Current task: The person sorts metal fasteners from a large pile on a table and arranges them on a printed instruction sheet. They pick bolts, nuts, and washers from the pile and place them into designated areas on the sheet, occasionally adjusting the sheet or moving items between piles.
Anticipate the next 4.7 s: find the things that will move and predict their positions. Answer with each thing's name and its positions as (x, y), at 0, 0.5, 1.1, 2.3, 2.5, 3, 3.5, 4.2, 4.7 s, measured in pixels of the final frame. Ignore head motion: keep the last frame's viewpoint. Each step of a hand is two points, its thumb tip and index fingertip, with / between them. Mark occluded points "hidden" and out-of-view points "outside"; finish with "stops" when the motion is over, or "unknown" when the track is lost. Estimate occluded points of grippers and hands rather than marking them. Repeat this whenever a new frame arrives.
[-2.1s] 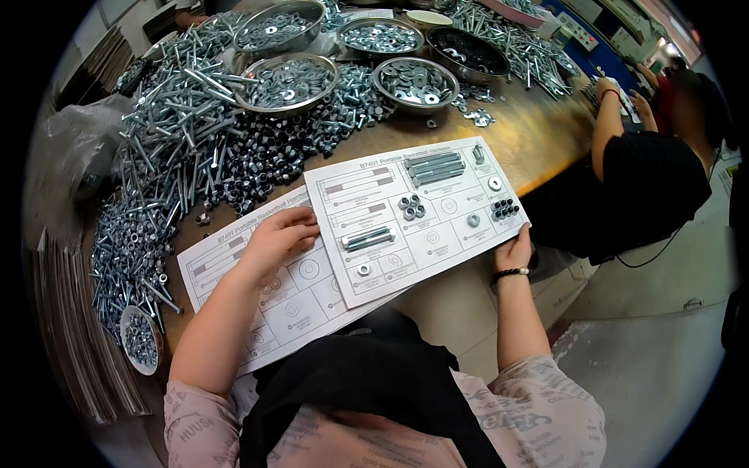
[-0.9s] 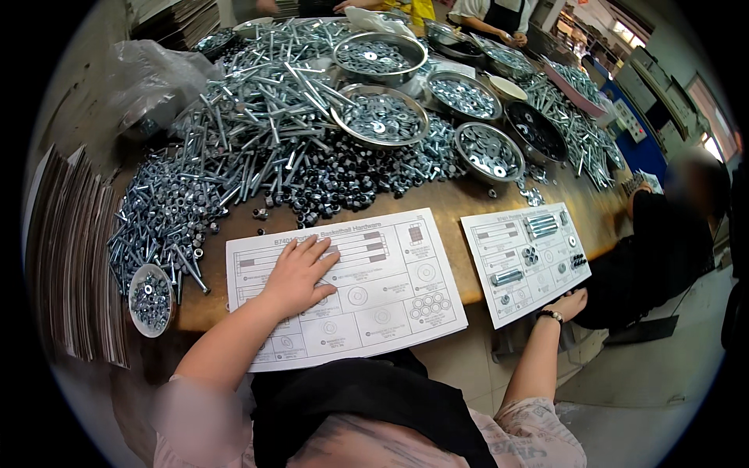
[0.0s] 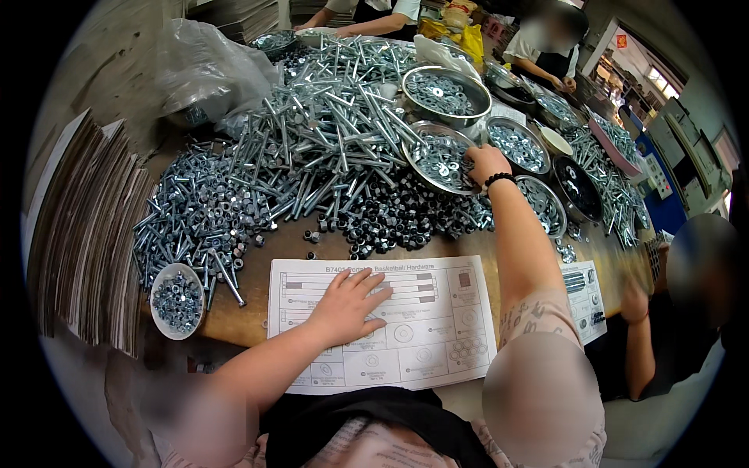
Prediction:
small silver washer: hidden hidden hidden (405, 294) (409, 307) (418, 334) (425, 355) stops
left hand: (381, 323)/(388, 289) (381, 322)/(387, 289) (380, 321)/(386, 288) (403, 306)/(413, 284) (398, 327)/(405, 311) (403, 342)/(411, 331) (414, 358)/(424, 347) stops
right hand: (475, 167)/(468, 157) (468, 166)/(469, 153) (468, 167)/(471, 157) (515, 210)/(516, 204) (529, 217)/(530, 209) (525, 217)/(528, 213) (529, 218)/(529, 214) (523, 213)/(526, 211) (505, 227)/(506, 221)

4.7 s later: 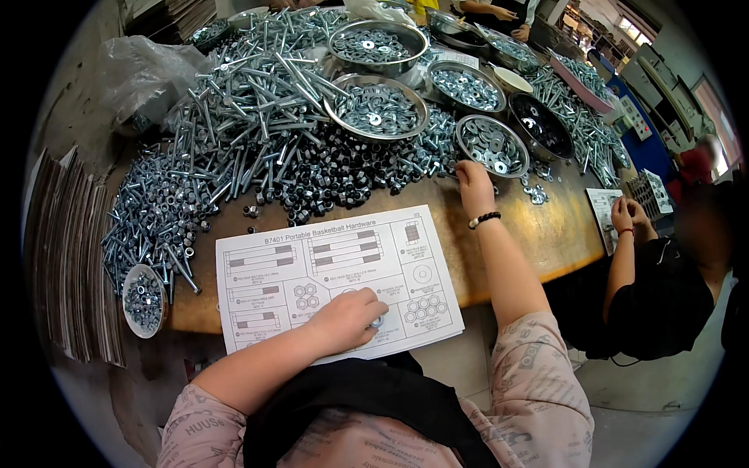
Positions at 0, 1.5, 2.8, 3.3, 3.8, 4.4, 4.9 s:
large silver washer: (460, 174) (430, 263) (420, 272) stops
short silver bolt: hidden hidden hidden hidden (364, 229) (381, 226) (409, 233)
short silver bolt: hidden hidden hidden hidden (385, 213) (425, 204) (418, 231)
left hand: (370, 329)/(383, 311) (370, 329)/(383, 307) (373, 331)/(386, 309) (373, 332)/(384, 305) (369, 242)/(368, 224) (375, 231)/(375, 212) (403, 244)/(402, 229)
right hand: (458, 172)/(458, 165) (430, 262)/(434, 254) (425, 164)/(428, 159) (436, 169)/(441, 160) (389, 221)/(393, 203) (422, 215)/(424, 200) (421, 227)/(419, 218)

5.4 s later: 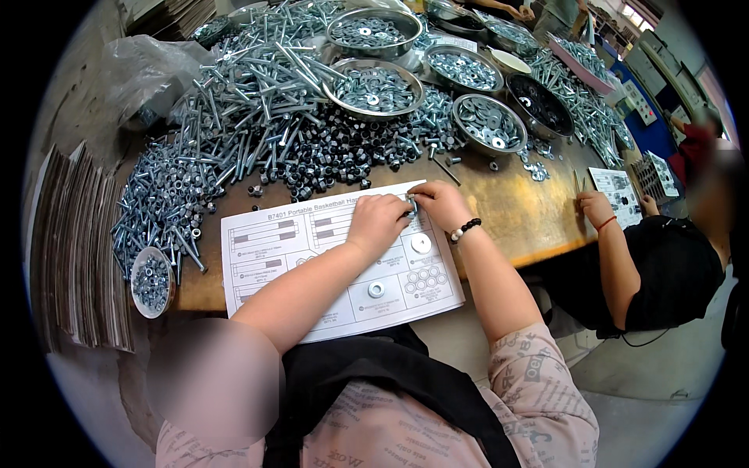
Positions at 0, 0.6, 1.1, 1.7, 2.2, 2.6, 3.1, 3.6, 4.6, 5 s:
pair of black lock nuts: hidden hidden (362, 178) (354, 218) (338, 225) (352, 228) (412, 274) (415, 282) stops
pair of black lock nuts: hidden hidden hidden (412, 159) (431, 232) (432, 276) (430, 276) (435, 278) stops
left hand: (406, 220)/(408, 212) (361, 188)/(370, 178) (360, 187)/(362, 176) (349, 235)/(352, 212) (343, 233)/(345, 220) (352, 236)/(354, 225) (407, 280)/(410, 269) (406, 280)/(418, 276) (293, 199)/(295, 189) (295, 200)/(298, 190)
right hand: (415, 197)/(412, 194) (415, 161)/(418, 148) (413, 161)/(411, 156) (418, 163)/(416, 159) (432, 240)/(428, 225) (443, 285)/(441, 269) (438, 285)/(433, 269) (440, 288)/(435, 275) (377, 175)/(372, 168) (387, 180)/(377, 173)

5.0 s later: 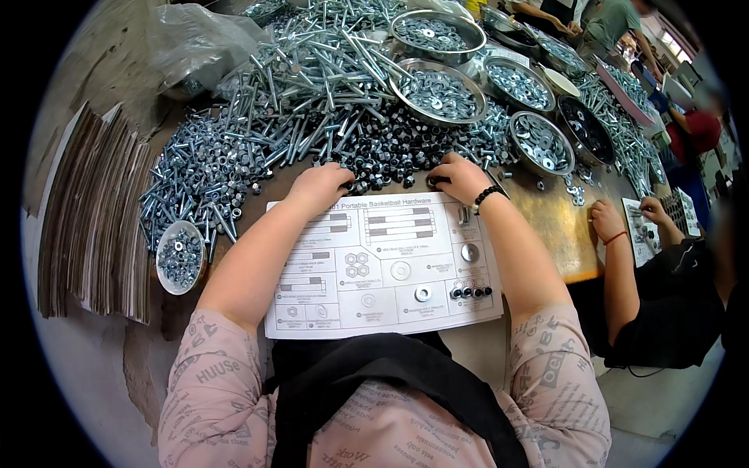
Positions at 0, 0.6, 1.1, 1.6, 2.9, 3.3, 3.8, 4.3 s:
pair of black lock nuts: (348, 185) (432, 244) (465, 279) stops
black lock nuts: (434, 180) (479, 246) (481, 278) stops
bunch of long silver bolts: hidden hidden hidden hidden (297, 61) (273, 55) (360, 179) (365, 225)
bunch of long silver bolts: hidden hidden hidden hidden (362, 76) (383, 55) (443, 191) (438, 208)
left hand: (345, 192)/(349, 182) (427, 251)/(431, 239) (453, 278)/(465, 273) (399, 227)/(407, 217) (287, 82)/(296, 76) (271, 66)/(276, 52) (338, 171)/(340, 160) (348, 239)/(351, 223)
right hand: (439, 185)/(430, 176) (477, 255)/(474, 240) (487, 279)/(483, 273) (468, 239)/(463, 231) (360, 85)/(356, 77) (370, 66)/(375, 55) (437, 193)/(440, 181) (428, 205)/(434, 198)

